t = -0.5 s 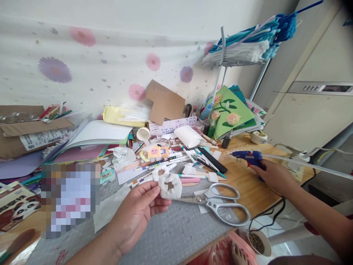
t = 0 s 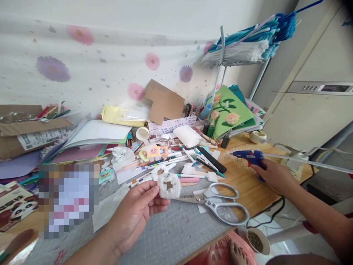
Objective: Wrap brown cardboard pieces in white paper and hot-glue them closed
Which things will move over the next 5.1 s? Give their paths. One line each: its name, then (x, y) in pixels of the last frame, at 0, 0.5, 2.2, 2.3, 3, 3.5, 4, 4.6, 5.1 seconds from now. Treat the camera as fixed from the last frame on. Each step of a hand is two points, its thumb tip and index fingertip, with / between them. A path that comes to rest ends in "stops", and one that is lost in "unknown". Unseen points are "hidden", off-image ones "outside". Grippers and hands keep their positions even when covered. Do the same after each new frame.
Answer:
white paper-wrapped cardboard square: (169, 186) (169, 187) (172, 187) (174, 191) (187, 202) (203, 186) (209, 184) (209, 188) hidden
white paper-wrapped cardboard square: (159, 172) (159, 172) (159, 172) (159, 172) (159, 172) (160, 175) (161, 175) (155, 174) (168, 183)
left hand: (162, 187)/(163, 187) (162, 187)/(163, 186) (162, 188)/(162, 190) (166, 192)/(167, 194) (173, 202)/(173, 213) (158, 186)/(158, 167) (159, 188)/(160, 167) (153, 184)/(154, 168) (169, 197)/(162, 177)
right hand: (254, 168)/(257, 166) (252, 168)/(254, 165) (247, 197)/(243, 195) (225, 220)/(212, 186) (188, 228)/(178, 183) (203, 196)/(200, 175) (211, 193)/(207, 175) (213, 196)/(210, 177) (194, 222)/(186, 213)

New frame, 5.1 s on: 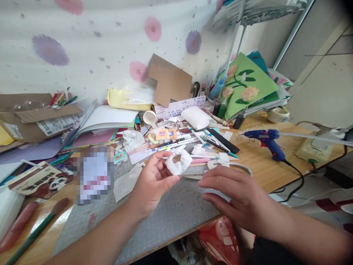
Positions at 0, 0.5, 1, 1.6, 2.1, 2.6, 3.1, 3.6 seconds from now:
white paper-wrapped cardboard square: (178, 161) (193, 180) (196, 189) (206, 220) (184, 203) (162, 203) (163, 199) (163, 199)
left hand: (181, 174)/(172, 155) (190, 198)/(192, 169) (196, 208)/(194, 172) (201, 249)/(213, 205) (181, 230)/(190, 189) (156, 228)/(163, 189) (152, 175)/(164, 173) (145, 183)/(150, 189)
right hand: (207, 196)/(198, 188) (203, 194)/(197, 162) (206, 199)/(196, 169) (228, 172)/(223, 158) (217, 166)/(211, 156) (212, 165)/(206, 156) (220, 158)/(212, 157) (209, 136)/(201, 137)

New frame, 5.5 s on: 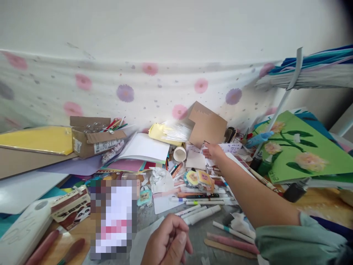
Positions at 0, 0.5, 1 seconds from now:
large notched brown cardboard sheet: (207, 125) (207, 120) outside
right hand: (202, 144)/(202, 143) (209, 135)/(208, 134) (229, 215)/(221, 213)

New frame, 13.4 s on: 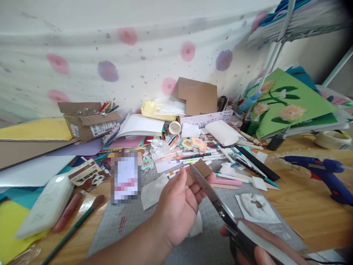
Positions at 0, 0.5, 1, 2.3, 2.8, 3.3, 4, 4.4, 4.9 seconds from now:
large silver scissors: hidden (245, 184) (237, 177) hidden hidden hidden (245, 189) (225, 188) (246, 189)
small brown cardboard piece: (199, 172) (218, 198) (216, 193) (199, 170) (199, 175) (198, 175) (223, 208) (212, 211) (190, 209)
left hand: (187, 167)/(200, 166) (210, 183)/(210, 199) (206, 179)/(213, 197) (194, 172)/(191, 182) (198, 175)/(194, 185) (197, 173)/(193, 182) (220, 203)/(214, 212) (211, 203)/(207, 206) (189, 204)/(183, 207)

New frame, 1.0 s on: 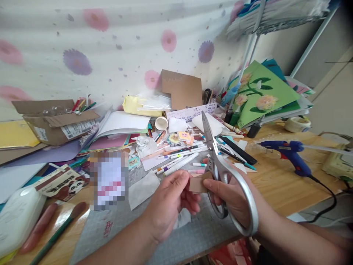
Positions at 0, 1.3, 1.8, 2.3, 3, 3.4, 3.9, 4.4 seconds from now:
large silver scissors: (218, 166) hidden hidden hidden (225, 175) (208, 177) (229, 175) (230, 173)
small brown cardboard piece: (199, 183) (182, 163) (183, 168) (182, 168) (206, 196) (197, 200) (177, 202) (177, 212)
left hand: (189, 171)/(197, 187) (178, 166)/(176, 175) (182, 168)/(178, 178) (181, 167)/(178, 175) (204, 192)/(198, 201) (195, 193)/(192, 197) (176, 197)/(170, 201) (177, 207)/(171, 210)

